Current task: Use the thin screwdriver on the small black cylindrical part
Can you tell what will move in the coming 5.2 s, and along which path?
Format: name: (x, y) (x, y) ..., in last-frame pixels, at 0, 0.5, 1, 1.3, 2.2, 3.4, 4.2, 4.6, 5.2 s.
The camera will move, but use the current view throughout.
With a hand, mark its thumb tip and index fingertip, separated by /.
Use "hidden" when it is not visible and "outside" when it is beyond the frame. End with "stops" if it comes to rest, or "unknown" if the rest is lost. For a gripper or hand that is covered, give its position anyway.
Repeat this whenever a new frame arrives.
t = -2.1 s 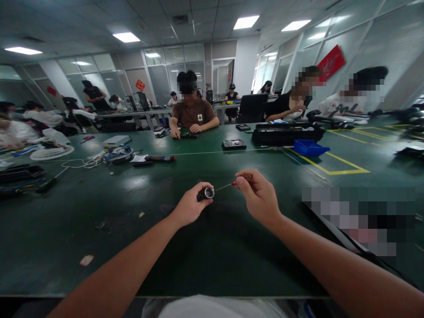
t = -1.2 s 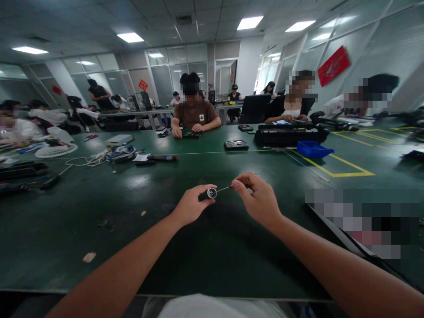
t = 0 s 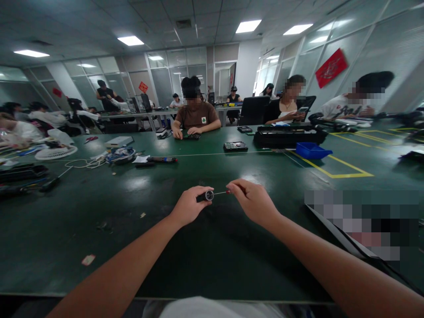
right hand: (230, 185)/(227, 189) (231, 184)/(225, 178) (229, 188)/(223, 185) (229, 188)/(227, 188) (232, 181)/(229, 183) (229, 188)/(225, 180) (231, 185)/(226, 184) (231, 187)/(227, 184) (238, 177)/(236, 181)

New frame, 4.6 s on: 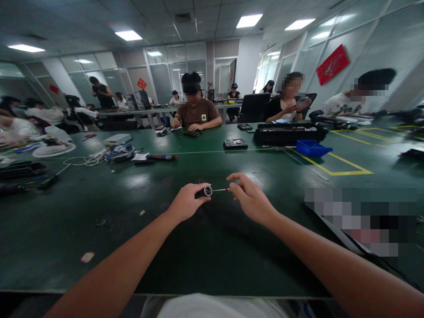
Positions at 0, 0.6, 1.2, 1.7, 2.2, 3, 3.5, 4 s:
small black cylindrical part: (205, 192) (202, 190) (205, 195) (206, 198) (198, 184) (208, 204) (211, 206) (199, 194)
left hand: (209, 198)/(212, 186) (206, 195)/(209, 184) (209, 201)/(213, 189) (209, 203)/(213, 192) (206, 187)/(204, 178) (216, 205)/(218, 201) (219, 207)/(218, 206) (211, 196)/(210, 195)
right hand: (231, 184)/(227, 181) (238, 174)/(235, 179) (231, 180)/(228, 185) (229, 187)/(226, 189) stops

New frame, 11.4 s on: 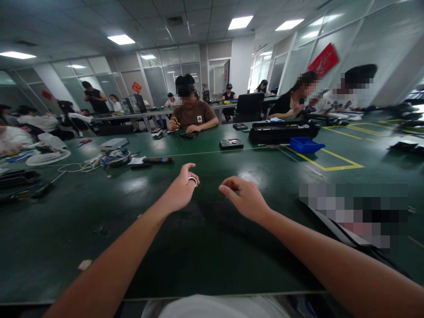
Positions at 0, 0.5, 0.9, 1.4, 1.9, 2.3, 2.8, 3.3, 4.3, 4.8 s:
small black cylindrical part: (192, 181) (197, 192) (200, 191) (200, 191) stops
left hand: (193, 181)/(196, 166) (201, 198)/(203, 189) (204, 198)/(207, 185) (204, 198)/(208, 185) stops
right hand: (220, 186)/(221, 189) (225, 185)/(220, 180) (223, 185)/(220, 182) (225, 181)/(223, 181) (223, 182)/(234, 196) (224, 188)/(221, 183) (226, 184)/(220, 182) (224, 183)/(220, 186) (224, 183)/(220, 185) (224, 186)/(219, 181)

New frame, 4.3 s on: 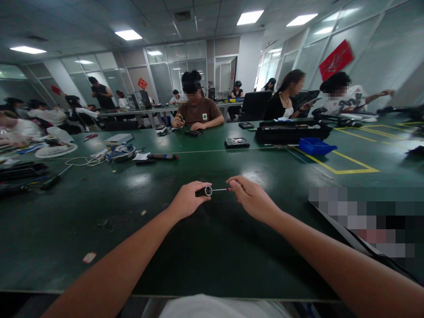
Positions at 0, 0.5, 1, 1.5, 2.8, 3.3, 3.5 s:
thin screwdriver with red handle: (226, 189) (226, 189) (227, 186) (230, 184) stops
small black cylindrical part: (205, 192) (206, 193) (205, 191) (205, 191) (204, 196) (183, 182) (181, 182)
left hand: (210, 198)/(214, 186) (210, 199)/(214, 187) (210, 199)/(214, 187) (209, 198)/(212, 187) (209, 200)/(210, 197) (196, 177)/(197, 173) (185, 171)/(188, 168)
right hand: (231, 183)/(226, 184) (231, 185)/(226, 179) (231, 185)/(229, 178) (239, 173)/(237, 178) stops

